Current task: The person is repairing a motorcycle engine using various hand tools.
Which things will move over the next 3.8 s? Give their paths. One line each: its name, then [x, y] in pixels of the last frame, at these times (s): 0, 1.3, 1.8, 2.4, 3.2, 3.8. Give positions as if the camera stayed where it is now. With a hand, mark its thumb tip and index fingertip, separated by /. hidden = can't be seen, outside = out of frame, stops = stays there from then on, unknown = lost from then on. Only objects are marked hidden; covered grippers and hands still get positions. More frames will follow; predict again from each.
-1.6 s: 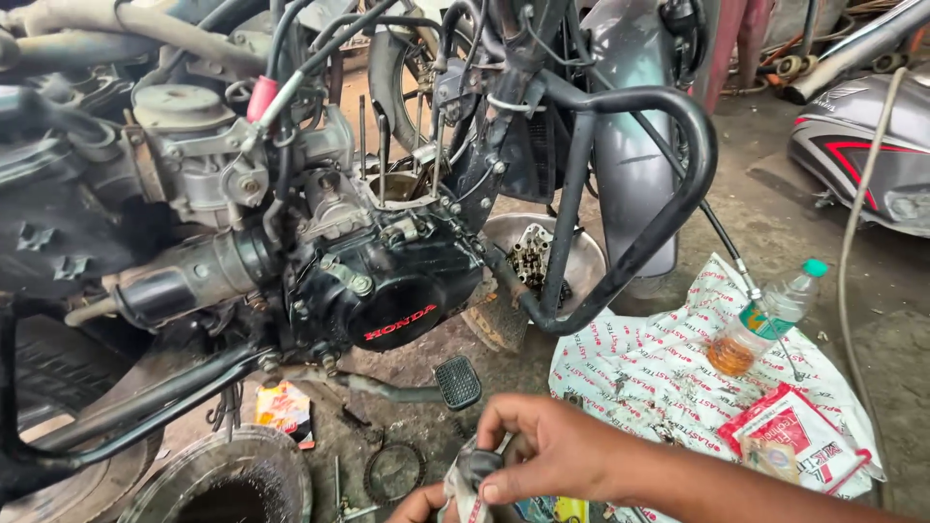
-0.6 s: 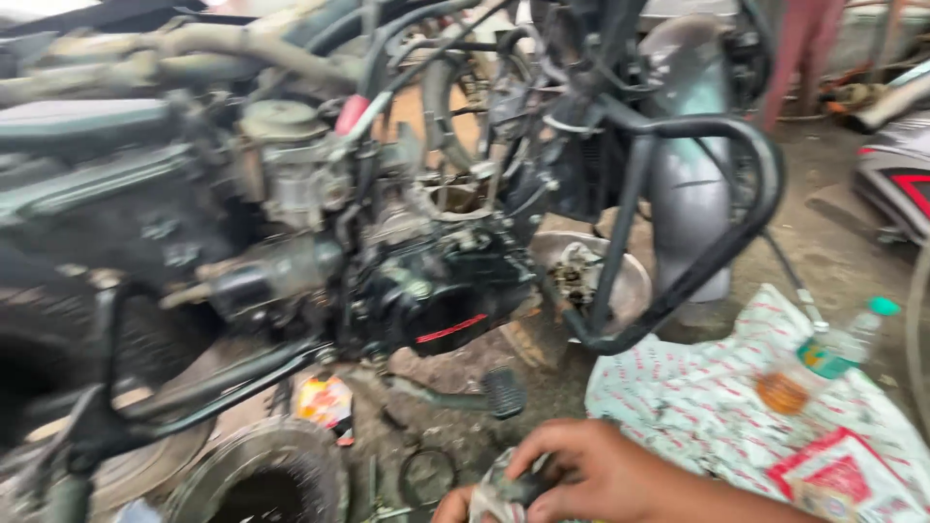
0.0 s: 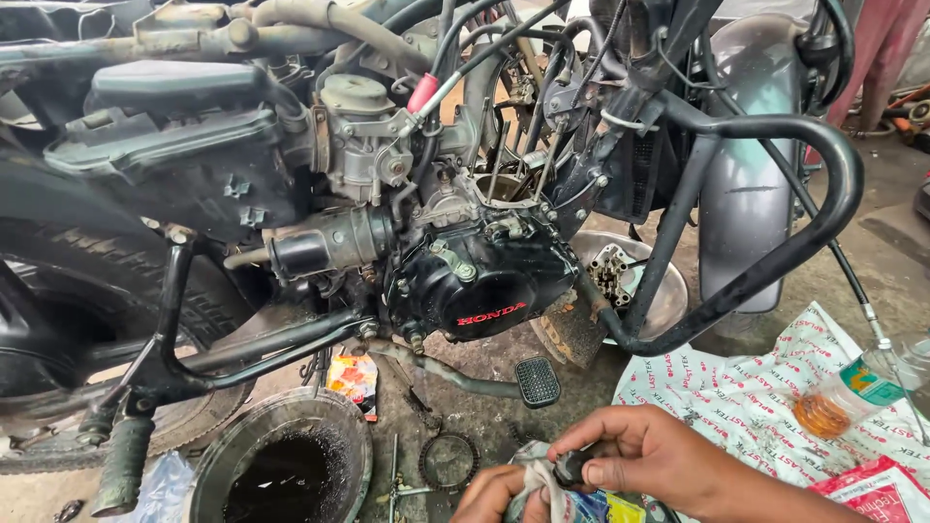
black oil dipstick: [567, 469] [559, 450] [554, 460] [557, 454] [574, 478] [582, 460]
grey cloth rag: [538, 487] [544, 487] [528, 487] [539, 483] [518, 478] [541, 478]
left hand: [543, 486]/[536, 473] [544, 482]/[534, 466] [520, 487]/[526, 473] [537, 479]/[536, 470] [502, 480]/[494, 470] [557, 482]/[552, 467]
right hand: [588, 474]/[561, 454] [567, 454]/[548, 440] [566, 451]/[546, 443] [562, 452]/[552, 448] [572, 429]/[573, 443] [557, 451]/[582, 454]

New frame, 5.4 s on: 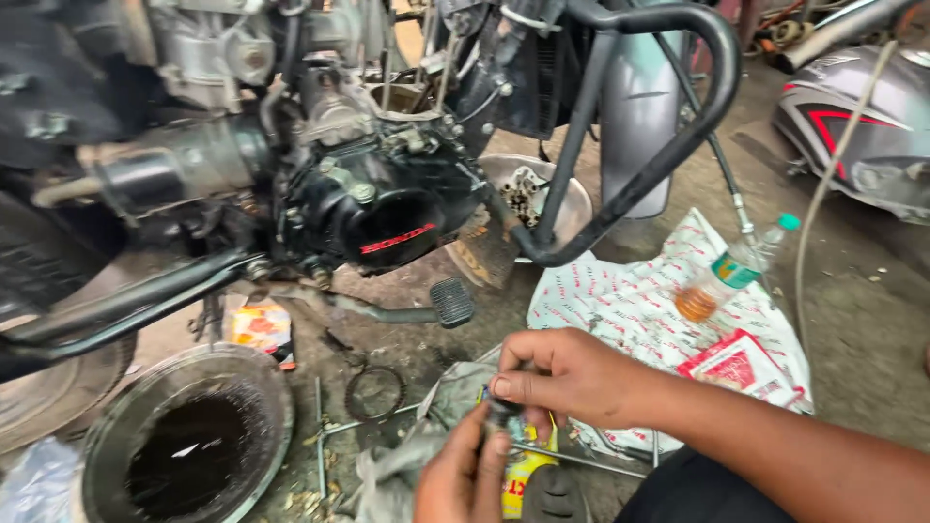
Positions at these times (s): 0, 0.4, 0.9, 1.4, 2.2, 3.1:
black oil dipstick: [500, 411] [413, 451] [389, 427] [383, 382] [391, 337] [405, 327]
flat metal ring wrench: hidden hidden hidden [611, 356] [468, 335] [496, 294]
left hand: [493, 443]/[480, 407] [411, 469]/[416, 457] [390, 440]/[398, 417] [387, 407]/[382, 372] [407, 354]/[425, 328] [424, 347]/[410, 306]
right hand: [503, 384]/[511, 396] [655, 326]/[650, 338] [549, 422]/[538, 402] [606, 370]/[600, 362] [430, 357]/[424, 332] [456, 316]/[457, 296]

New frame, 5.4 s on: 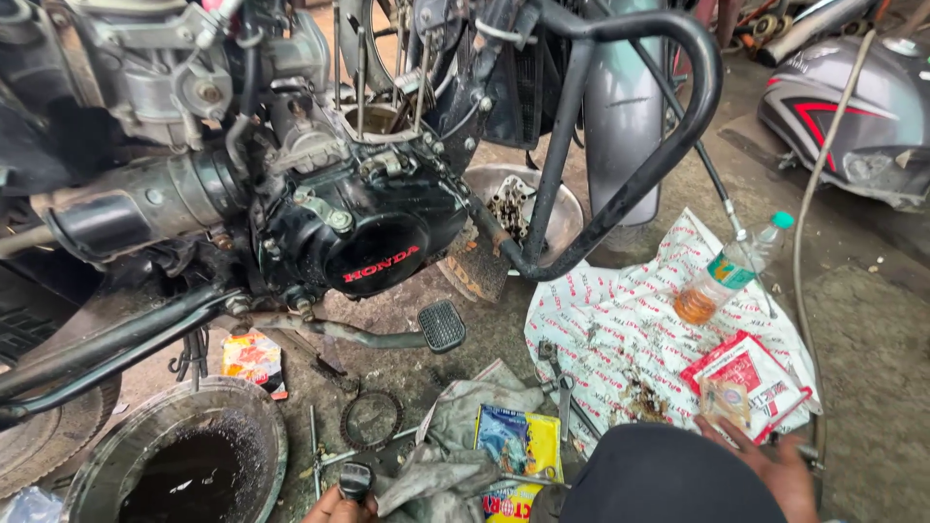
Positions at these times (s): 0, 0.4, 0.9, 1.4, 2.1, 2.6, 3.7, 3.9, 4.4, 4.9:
black oil dipstick: [353, 487] [349, 484] outside outside outside [431, 481] [430, 409] [431, 405] [393, 398] [423, 407]
small blue tube with white end: hidden hidden hidden [638, 480] [643, 387] [528, 439] [472, 360] [471, 348] [492, 335] [482, 341]
left hand: [353, 495]/[365, 499] [356, 491]/[368, 491] outside/[349, 522] outside outside [446, 514]/[418, 436] [459, 454]/[377, 372] [446, 452]/[387, 372] [402, 433]/[395, 382] [414, 443]/[415, 392]
right hand: [812, 435]/[726, 425] [761, 491]/[736, 478] [690, 503]/[711, 470] outside/[702, 511] [640, 398]/[632, 385] [499, 521]/[499, 483] [445, 408]/[455, 416] [448, 386]/[453, 382] [459, 364]/[482, 359] [455, 396]/[446, 346]

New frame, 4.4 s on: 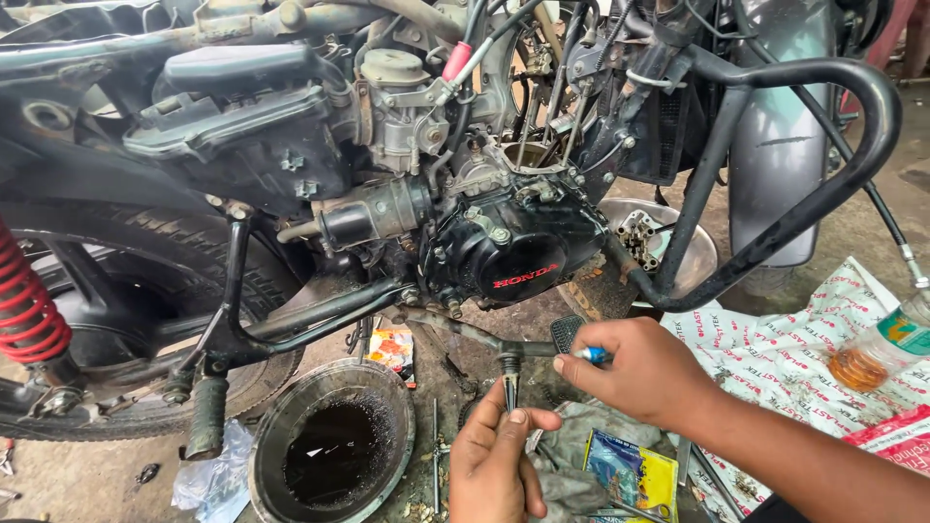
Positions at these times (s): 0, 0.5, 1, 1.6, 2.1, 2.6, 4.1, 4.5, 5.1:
black oil dipstick: [510, 389] [538, 393] [467, 398] [480, 408] [479, 421] [465, 401] [478, 388] [482, 403] [488, 414]
small blue tube with white end: [593, 354] [586, 353] [589, 385] [587, 431] [561, 423] [587, 365] [560, 395] [571, 413] [567, 402]
left hand: [517, 416]/[511, 379] [528, 422]/[529, 385] [380, 366]/[443, 385] [412, 348]/[468, 393] [408, 355]/[463, 405] [394, 342]/[453, 360] [417, 330]/[448, 312] [426, 328]/[462, 313] [434, 334]/[470, 318]
right hand: [566, 369]/[585, 369] [567, 384]/[561, 346] [558, 401]/[554, 406] [535, 450]/[526, 429] [540, 440]/[538, 427] [544, 370]/[562, 384] [521, 420]/[517, 397] [530, 439]/[514, 425] [524, 441]/[521, 423]

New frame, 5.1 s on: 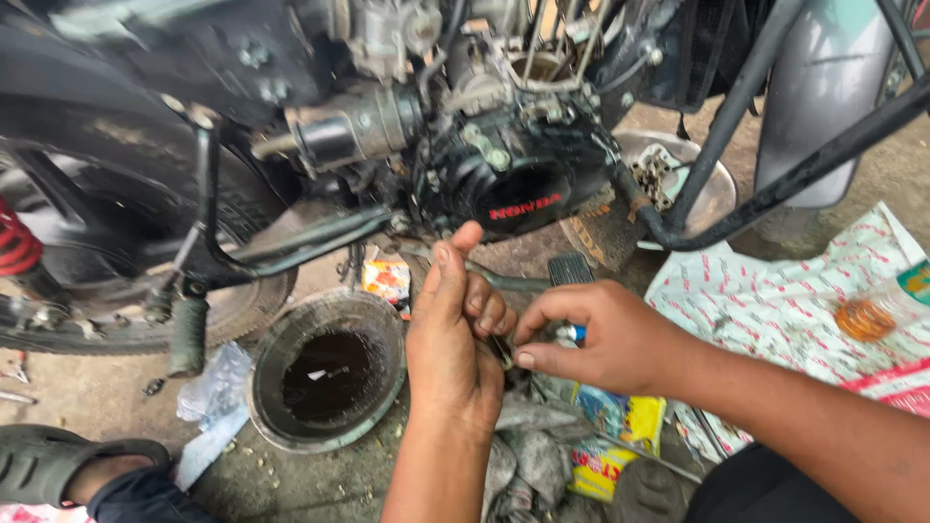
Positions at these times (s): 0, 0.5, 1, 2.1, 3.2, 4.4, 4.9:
black oil dipstick: [490, 334] [531, 321] [509, 348] [501, 315] [501, 320] [502, 325] [494, 324]
small blue tube with white end: [571, 333] [572, 334] [556, 341] [573, 337] [578, 341] [575, 348] [575, 362]
left hand: [438, 248]/[478, 235] [519, 280]/[544, 261] [473, 280]/[504, 258] [463, 253]/[473, 219] [463, 250]/[472, 219] [469, 255]/[479, 228] [464, 260]/[467, 230]
right hand: [525, 364]/[523, 347] [548, 371]/[543, 360] [536, 358]/[532, 343] [537, 365]/[538, 346] [546, 350]/[538, 340] [549, 357]/[537, 353] [532, 364]/[528, 345]

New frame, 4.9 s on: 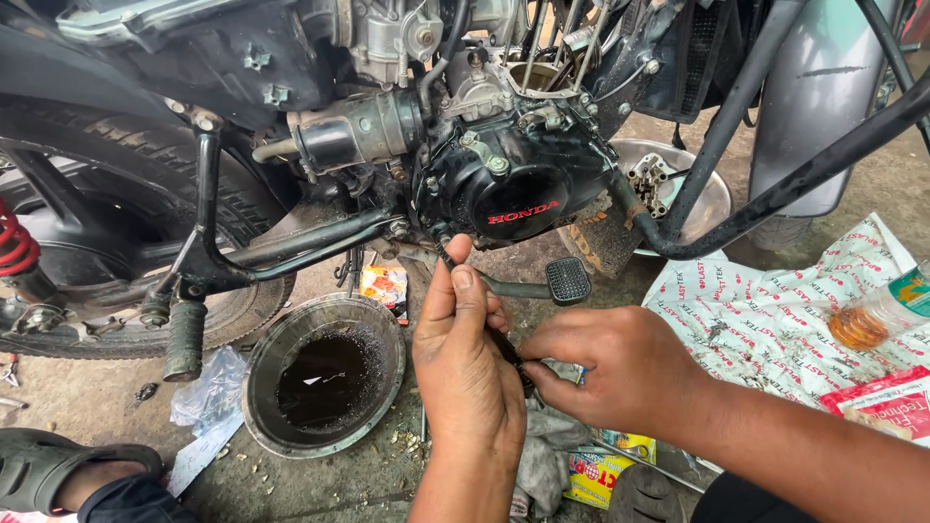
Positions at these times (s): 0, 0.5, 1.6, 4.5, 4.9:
black oil dipstick: [496, 334] [492, 327] [541, 256] [542, 208] [544, 222]
small blue tube with white end: [578, 373] [554, 364] [619, 290] hidden hidden
left hand: [466, 269]/[468, 238] [464, 262]/[464, 229] [511, 202]/[510, 171] [509, 159]/[519, 136] [513, 172]/[527, 157]
right hand: [535, 375]/[530, 356] [528, 361]/[534, 346] [575, 294]/[571, 278] [769, 260]/[741, 263] [664, 365]/[677, 370]

